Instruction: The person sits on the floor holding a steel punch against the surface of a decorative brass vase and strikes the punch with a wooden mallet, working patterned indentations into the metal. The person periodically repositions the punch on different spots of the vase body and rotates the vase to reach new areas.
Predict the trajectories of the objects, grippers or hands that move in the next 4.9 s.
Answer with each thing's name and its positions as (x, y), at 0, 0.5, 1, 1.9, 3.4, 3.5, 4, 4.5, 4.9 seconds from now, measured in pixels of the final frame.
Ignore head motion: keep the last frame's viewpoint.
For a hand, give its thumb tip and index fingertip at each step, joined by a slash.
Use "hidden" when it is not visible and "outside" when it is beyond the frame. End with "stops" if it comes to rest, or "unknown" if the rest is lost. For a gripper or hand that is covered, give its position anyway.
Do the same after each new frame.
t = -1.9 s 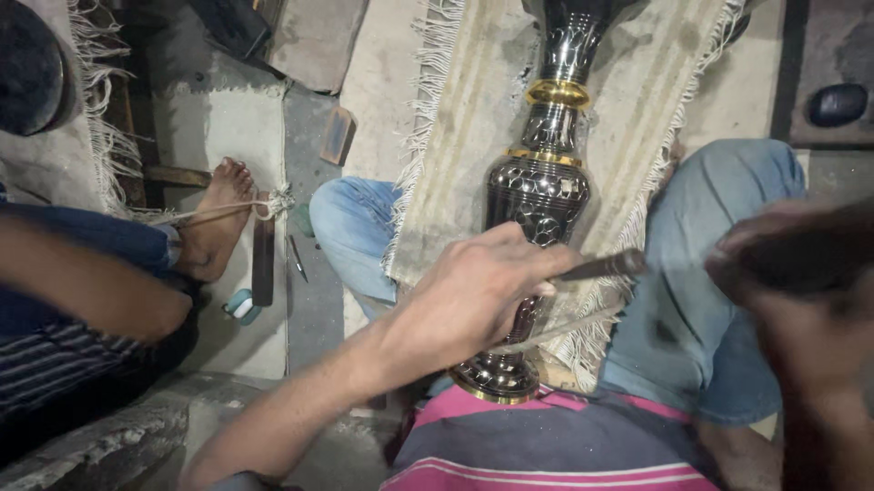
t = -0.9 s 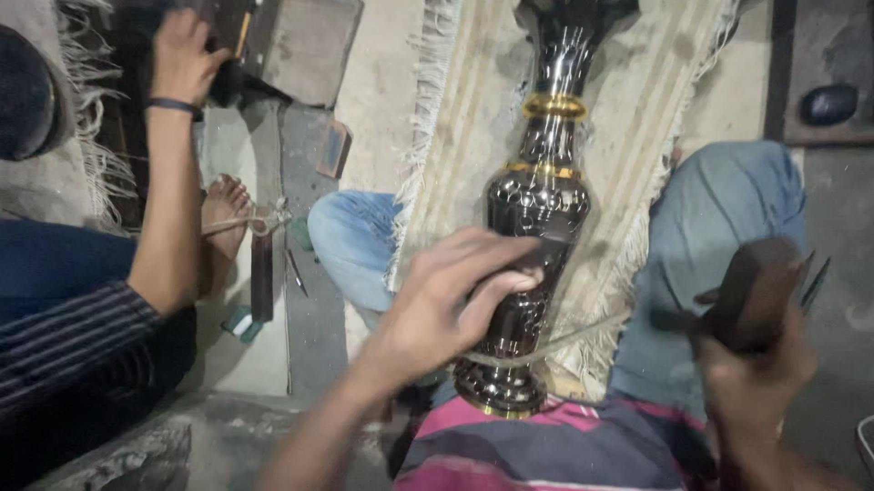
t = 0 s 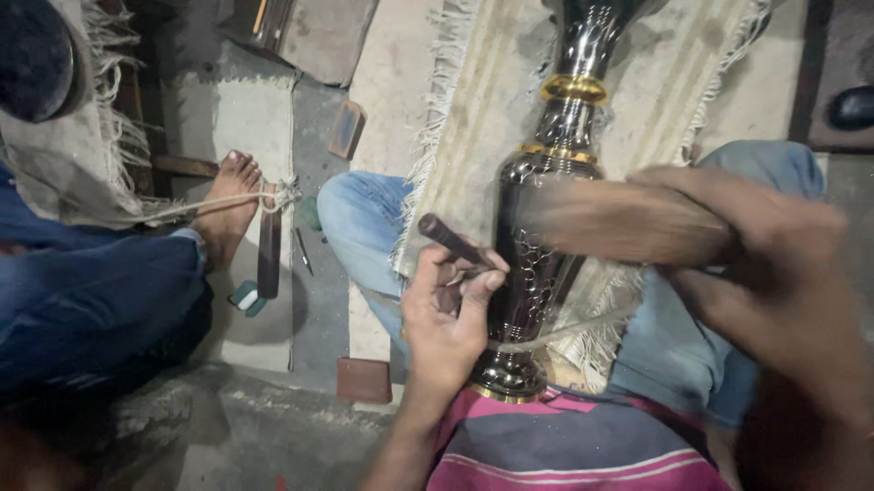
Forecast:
dark steel punch: (462, 247) (515, 249) (531, 252) (543, 263) (544, 280) (548, 283) (590, 313) (600, 378) (540, 276)
wooden mallet stick: (642, 225) (776, 195) (678, 163) (789, 154) (769, 201) (698, 214) (795, 300) (762, 394) (786, 297)
left hand: (495, 269)/(480, 246) (523, 279)/(515, 243) (522, 285)/(523, 247) (518, 295)/(527, 252) (517, 313)/(526, 274) (517, 312)/(535, 274) (536, 322)/(587, 306) (542, 346)/(588, 347) (523, 304)/(528, 268)
right hand: (652, 272)/(650, 169) (670, 234)/(697, 200) (739, 231)/(720, 158) (691, 200)/(716, 165) (748, 260)/(716, 229) (742, 245)/(724, 200) (727, 304)/(760, 292) (718, 342)/(737, 346) (707, 300)/(739, 295)

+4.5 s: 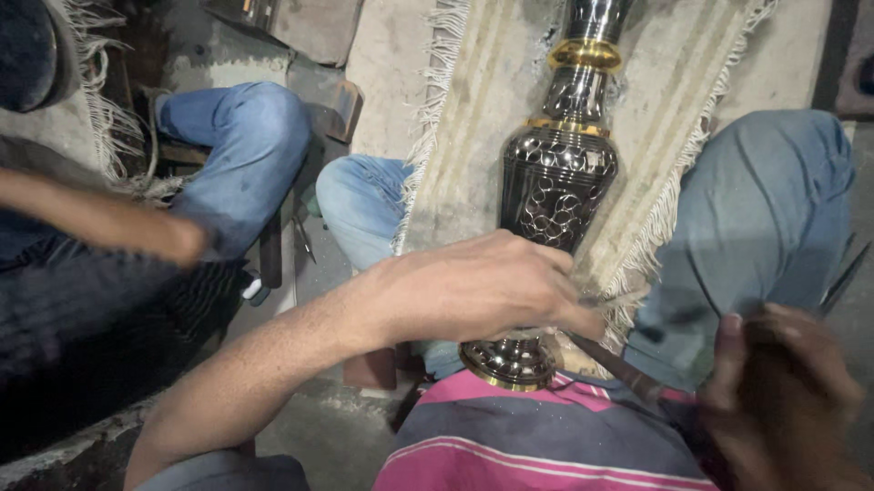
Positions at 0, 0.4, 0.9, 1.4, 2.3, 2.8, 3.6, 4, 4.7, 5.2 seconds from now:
dark steel punch: (612, 363) (548, 259) (573, 261) (546, 264) (504, 270) (535, 264) (615, 319) (598, 287) (600, 279) (597, 286)
wooden mallet stick: (778, 375) (806, 276) (766, 176) (768, 158) (604, 189) (831, 100) (870, 294) (804, 303) (866, 199) (872, 230)
left hand: (551, 332)/(599, 331) (531, 289)/(536, 251) (533, 285)/(558, 247) (523, 285)/(529, 254) (524, 286)/(518, 277) (533, 288)/(526, 268) (558, 318)/(598, 299) (545, 305)/(582, 269) stops
right hand: (732, 323)/(752, 327) (721, 280)/(756, 274) (727, 213)/(744, 141) (753, 220)/(686, 175) (725, 204)/(666, 123) (701, 156)/(695, 134) (784, 284)/(819, 279) (779, 303)/(812, 306) (804, 218)/(844, 212) (784, 230)/(815, 214)

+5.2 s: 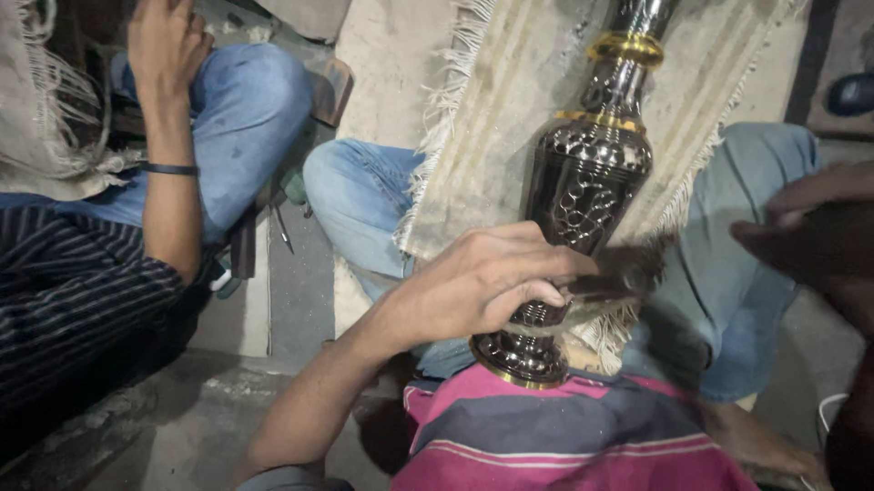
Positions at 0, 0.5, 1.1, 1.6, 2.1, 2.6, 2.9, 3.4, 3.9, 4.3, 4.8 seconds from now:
dark steel punch: (604, 285) (571, 270) (504, 267) (481, 279) (441, 59) outside (502, 195) (570, 258) (598, 276) (612, 304) (620, 293)
wooden mallet stick: (833, 239) (819, 156) (577, 146) (527, 216) (654, 114) (677, 119) (792, 227) (799, 228) (830, 232) (832, 296) (819, 261)
left hand: (555, 301)/(589, 265) (535, 294)/(553, 264) (520, 290)/(519, 280) (517, 298)/(504, 284) (496, 88)/(475, 83) (504, 17)/outside (528, 234)/(518, 188) (545, 293)/(560, 245) (554, 298)/(590, 259) (565, 312)/(602, 290) (565, 305)/(610, 274)
right hand: (757, 236)/(783, 222) (736, 221)/(736, 176) (624, 204)/(593, 107) (602, 176)/(591, 121) (612, 186)/(670, 147) (614, 188)/(637, 135) (690, 215)/(731, 172) (727, 248)/(762, 223) (743, 254)/(766, 237) (750, 292)/(754, 272) (749, 279)/(773, 291)

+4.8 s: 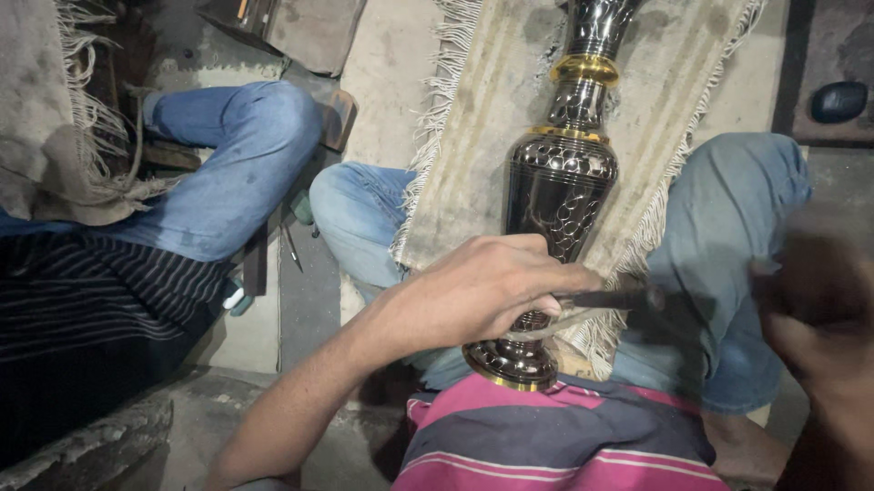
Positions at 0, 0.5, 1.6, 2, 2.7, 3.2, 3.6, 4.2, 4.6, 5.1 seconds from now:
dark steel punch: (608, 299) (605, 308) (546, 280) (587, 293) (597, 303) (607, 325) (595, 331) (516, 281) (467, 273) (441, 295)
wooden mallet stick: (819, 266) (820, 307) (657, 223) (852, 253) (809, 308) (864, 297) outside (671, 207) (551, 196) (695, 3)
left hand: (556, 311)/(597, 280) (556, 318)/(592, 290) (532, 302)/(531, 278) (542, 310)/(564, 275) (548, 317)/(586, 288) (553, 326)/(601, 299) (537, 315)/(588, 304) (516, 299)/(517, 290) (493, 292)/(481, 274) (485, 306)/(463, 286)
right hand: (751, 286)/(775, 298) (719, 304)/(725, 303) (757, 254)/(724, 207) (765, 265)/(787, 259) (778, 334)/(803, 287) (795, 311)/(835, 279) (798, 294)/(830, 285) (729, 247)/(699, 186) (677, 204)/(639, 145) (651, 4)/outside

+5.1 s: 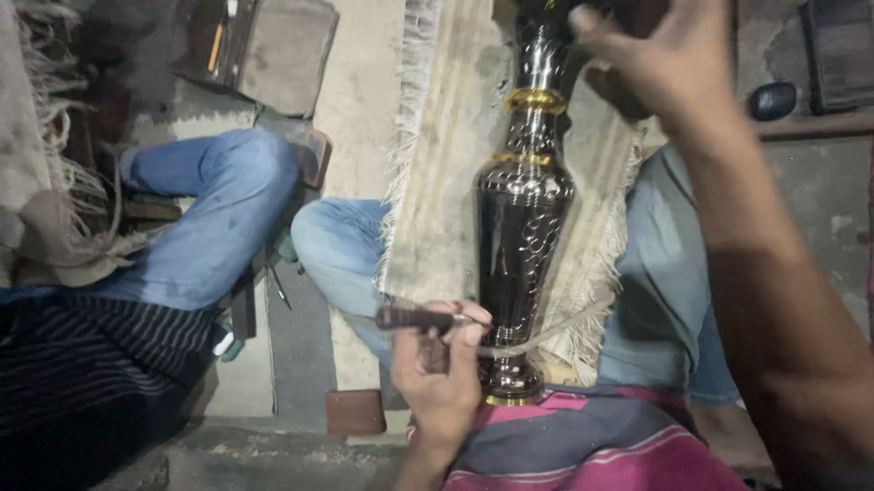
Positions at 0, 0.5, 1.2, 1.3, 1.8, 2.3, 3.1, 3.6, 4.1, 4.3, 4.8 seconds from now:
dark steel punch: (429, 319) (392, 305) (387, 315) (397, 321) (421, 265) (476, 245) (481, 258) (525, 241) (588, 255) (601, 272) (586, 269)
wooden mallet stick: (631, 27) (518, 13) outside (575, 16) (609, 27) (731, 120) (527, 187) (623, 172) (768, 255) (756, 287) (690, 274)
left hand: (473, 325)/(450, 307) (432, 304)/(407, 293) (429, 313)/(406, 302) (441, 320)/(417, 308) (457, 283)/(435, 259) (502, 264)/(486, 251) (499, 264)/(489, 257) (515, 264)/(512, 232) (535, 278)/(567, 249) (526, 283)/(578, 260) (521, 276)/(570, 248)
right hand: (592, 31)/outside (537, 34)/(540, 10) (525, 42)/outside (532, 39)/outside (573, 68)/(601, 3) (624, 196)/(652, 174) (668, 192)/(615, 121) (713, 210)/(681, 153) (689, 265)/(715, 252) (681, 285)/(705, 282) (673, 304)/(691, 284)

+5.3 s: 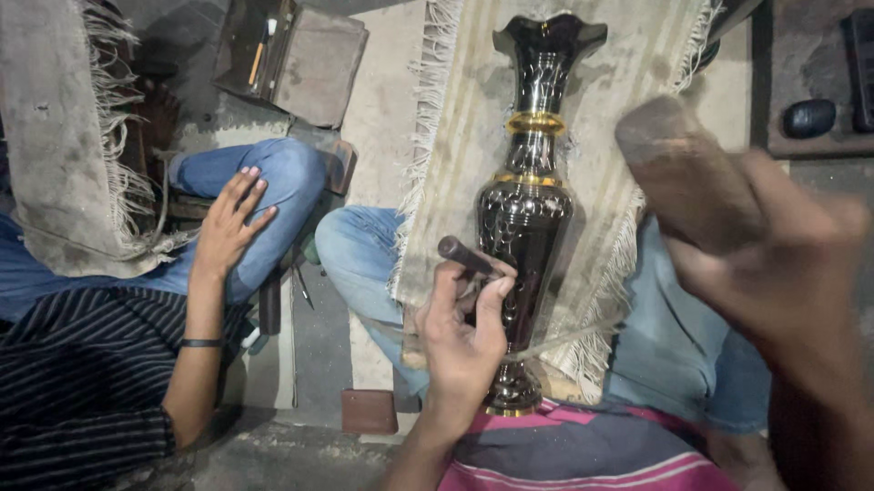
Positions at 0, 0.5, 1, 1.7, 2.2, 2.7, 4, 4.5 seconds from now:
dark steel punch: (472, 259) (481, 255) (490, 282) (494, 280) (506, 273) (519, 266) (605, 331) (488, 277)
wooden mallet stick: (694, 184) (499, 194) (515, 226) (582, 219) (594, 241) (736, 176) (751, 380) (715, 268)
left hand: (498, 279)/(489, 270) (502, 273)/(495, 266) (499, 283)/(489, 267) (510, 285)/(504, 271) (502, 300)/(496, 288) (518, 292)/(515, 262) (529, 312)/(595, 307) (503, 296)/(496, 279)
right hand: (667, 223)/(712, 181) (631, 191)/(596, 130) (669, 233)/(611, 151) (728, 242)/(658, 132) (714, 258)/(659, 164) (754, 243)/(708, 175) (684, 323)/(720, 325) (666, 311)/(681, 304)

